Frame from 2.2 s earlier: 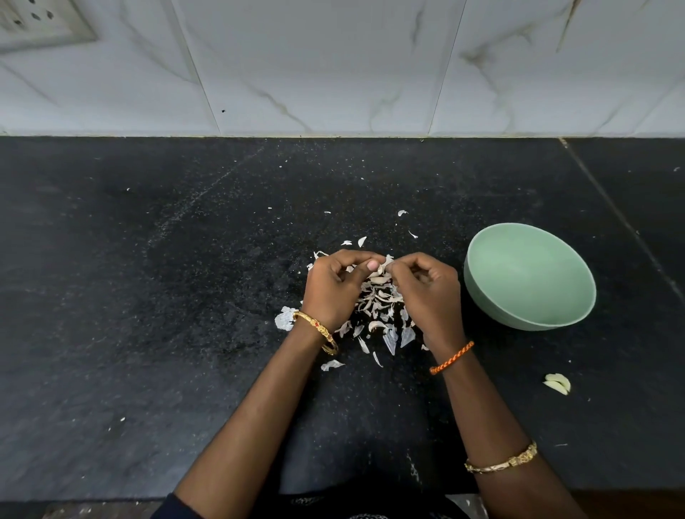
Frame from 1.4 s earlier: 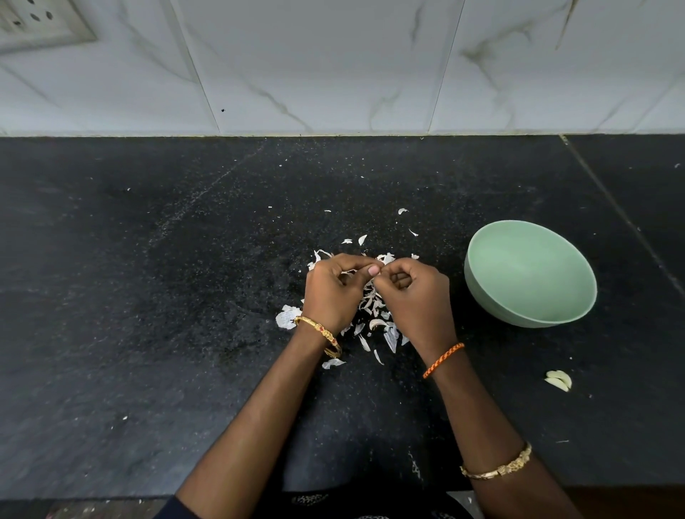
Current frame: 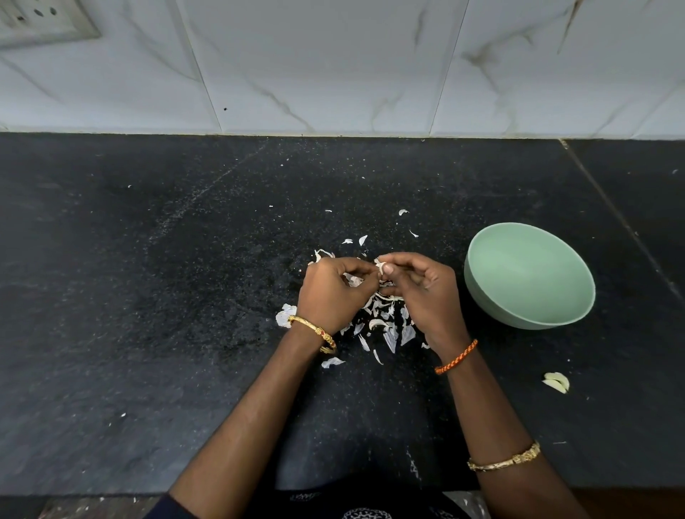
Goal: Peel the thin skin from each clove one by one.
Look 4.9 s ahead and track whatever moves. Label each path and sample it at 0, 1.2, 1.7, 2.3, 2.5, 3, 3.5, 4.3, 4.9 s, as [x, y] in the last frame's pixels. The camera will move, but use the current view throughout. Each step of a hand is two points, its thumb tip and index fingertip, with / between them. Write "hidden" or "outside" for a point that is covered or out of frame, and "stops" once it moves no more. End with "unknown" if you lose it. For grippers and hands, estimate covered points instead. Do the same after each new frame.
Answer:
small garlic clove: [380, 266] [378, 268] [379, 263] [372, 274] [372, 277] [388, 266] [382, 261] [396, 260] [385, 293]
left hand: [378, 271]/[380, 271] [376, 268]/[378, 270] [374, 261]/[380, 265] [368, 274]/[367, 280] [362, 270]/[361, 282] [370, 262]/[372, 262] [379, 265]/[381, 261] [376, 256]/[388, 251] [386, 292]/[373, 296]
right hand: [385, 266]/[380, 259] [381, 275]/[380, 263] [383, 272]/[382, 259] [370, 286]/[368, 277] [369, 287]/[375, 276] [392, 272]/[389, 257] [389, 270]/[387, 259] [398, 263]/[386, 260] [386, 292]/[375, 297]

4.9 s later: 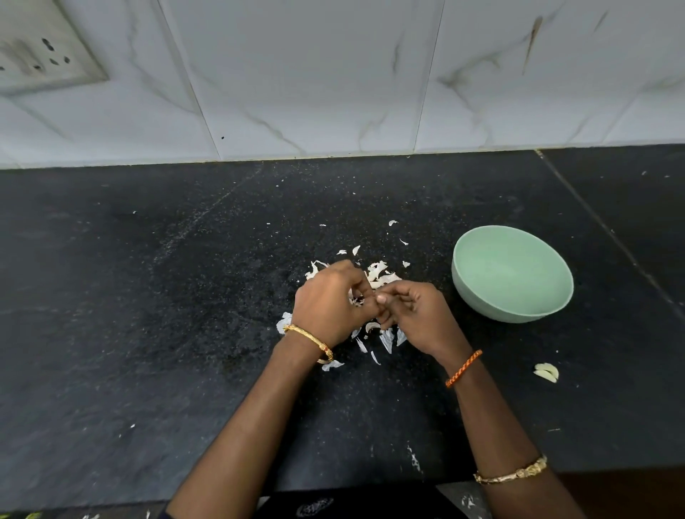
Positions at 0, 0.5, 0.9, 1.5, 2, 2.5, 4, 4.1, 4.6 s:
small garlic clove: [378, 295] [376, 300] [386, 289] [415, 321] [439, 338] [406, 345] [556, 368] stops
left hand: [378, 294]/[367, 299] [376, 300]/[365, 301] [364, 297]/[361, 307] [397, 314]/[391, 331] [436, 341]/[443, 334] [398, 342]/[406, 342] [524, 361]/[522, 355] [492, 341]/[477, 364] [320, 286]/[324, 285]
right hand: [379, 295]/[369, 301] [381, 296]/[370, 301] [386, 289]/[373, 295] [410, 315]/[403, 338] [439, 318]/[419, 344] [416, 348]/[411, 330] [566, 353]/[558, 343] [539, 340]/[531, 333] [351, 296]/[347, 300]

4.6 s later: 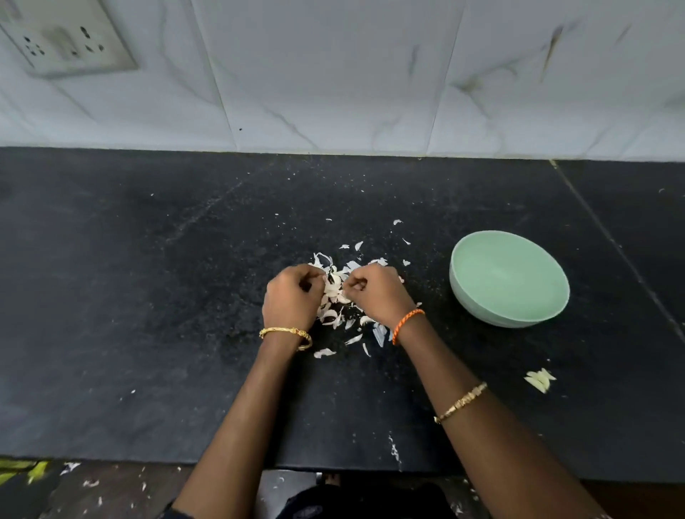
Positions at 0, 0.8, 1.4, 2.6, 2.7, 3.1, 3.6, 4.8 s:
small garlic clove: hidden [364, 236] [362, 213] [362, 187] [362, 191] [363, 195] [372, 197] [371, 215]
left hand: [319, 276]/[324, 276] [363, 243]/[362, 240] [354, 216]/[356, 216] [358, 187]/[358, 188] [358, 191]/[357, 194] [349, 193]/[346, 203] [353, 191]/[349, 205] [368, 215]/[366, 215]
right hand: [349, 288]/[345, 293] [363, 241]/[364, 233] [361, 222]/[360, 210] [362, 197]/[361, 185] [362, 203]/[361, 190] [364, 204]/[362, 192] [373, 204]/[367, 192] [371, 220]/[368, 211]

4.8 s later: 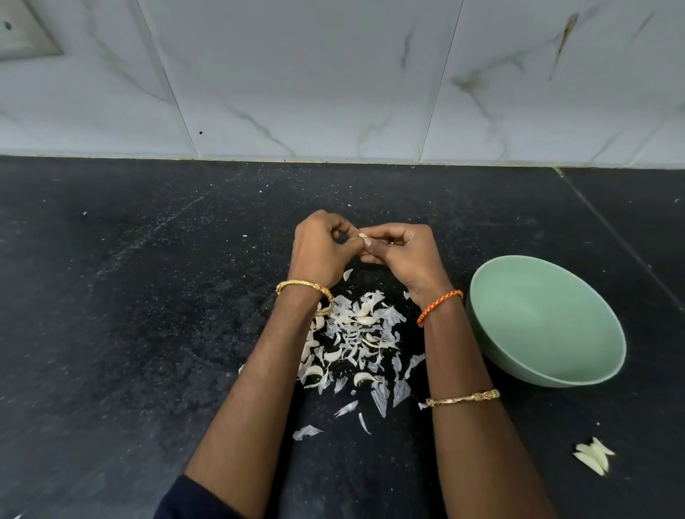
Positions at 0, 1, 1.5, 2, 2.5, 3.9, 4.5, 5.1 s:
small garlic clove: [363, 237] [360, 222] [384, 212] [381, 215] [388, 210] [374, 221] [372, 219] [361, 227]
left hand: [359, 237]/[356, 237] [353, 225]/[346, 235] [357, 210]/[350, 233] [377, 225]/[375, 231] [368, 221]/[359, 240] [367, 226]/[367, 236] [357, 227]/[347, 239] [358, 222]/[357, 223]
right hand: [363, 243]/[359, 232] [361, 230]/[355, 217] [383, 217]/[374, 205] [385, 216]/[372, 206] [389, 211]/[378, 199] [377, 226]/[368, 212] [373, 227]/[369, 210] [359, 240]/[363, 226]

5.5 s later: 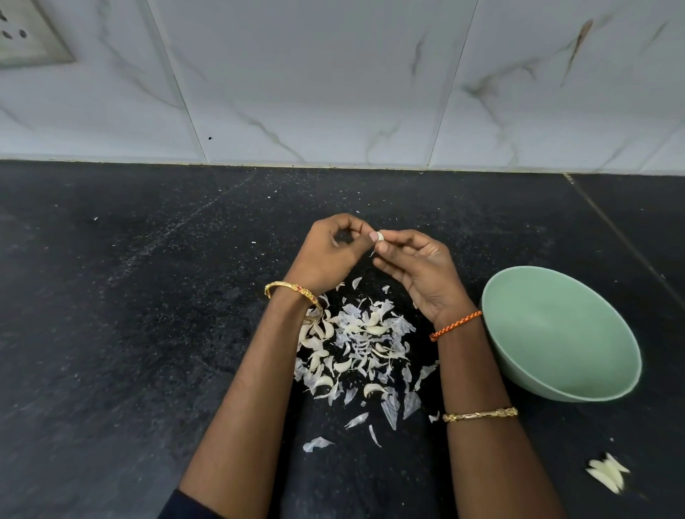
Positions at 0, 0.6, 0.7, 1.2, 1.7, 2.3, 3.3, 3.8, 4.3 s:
small garlic clove: [379, 237] [380, 238] [379, 237] [378, 242] [372, 244] [366, 244] [372, 281] [369, 281] [371, 296]
left hand: [374, 235]/[374, 236] [371, 235]/[348, 216] [371, 235]/[350, 219] [369, 239]/[347, 213] [366, 236]/[357, 214] [365, 249]/[357, 236] [354, 271]/[359, 272] [366, 284]/[369, 279] [368, 295]/[366, 295]
right hand: [378, 250]/[379, 237] [380, 252]/[383, 240] [378, 252]/[381, 239] [378, 256]/[380, 245] [377, 249]/[374, 241] [364, 243]/[363, 242] [377, 289]/[370, 271] [377, 294]/[370, 274] [378, 307]/[373, 288]

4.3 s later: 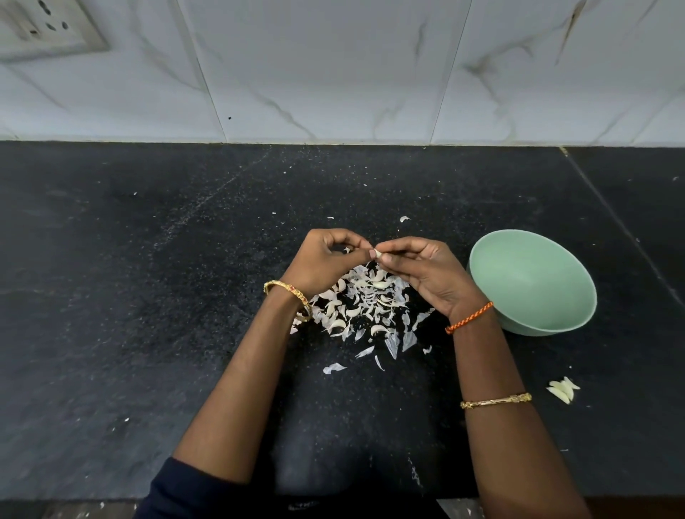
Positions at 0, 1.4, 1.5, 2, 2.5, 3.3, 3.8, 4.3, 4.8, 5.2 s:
small garlic clove: [377, 254] [388, 258] [388, 258] [391, 261] [387, 262] [389, 269] [391, 264] [389, 264] [375, 256] [386, 263]
left hand: [374, 253]/[373, 253] [381, 254]/[385, 253] [381, 254]/[384, 253] [383, 261]/[386, 256] [377, 259]/[386, 251] [380, 265]/[394, 262] [388, 274]/[392, 251] [379, 271]/[390, 257] [369, 267]/[380, 252] [378, 270]/[382, 256]
right hand: [382, 263]/[378, 247] [392, 266]/[391, 257] [395, 262]/[390, 259] [393, 266]/[393, 261] [389, 267]/[386, 263] [393, 270]/[385, 269] [393, 267]/[389, 268] [394, 270]/[386, 270] [407, 264]/[405, 260] [395, 265]/[389, 252]

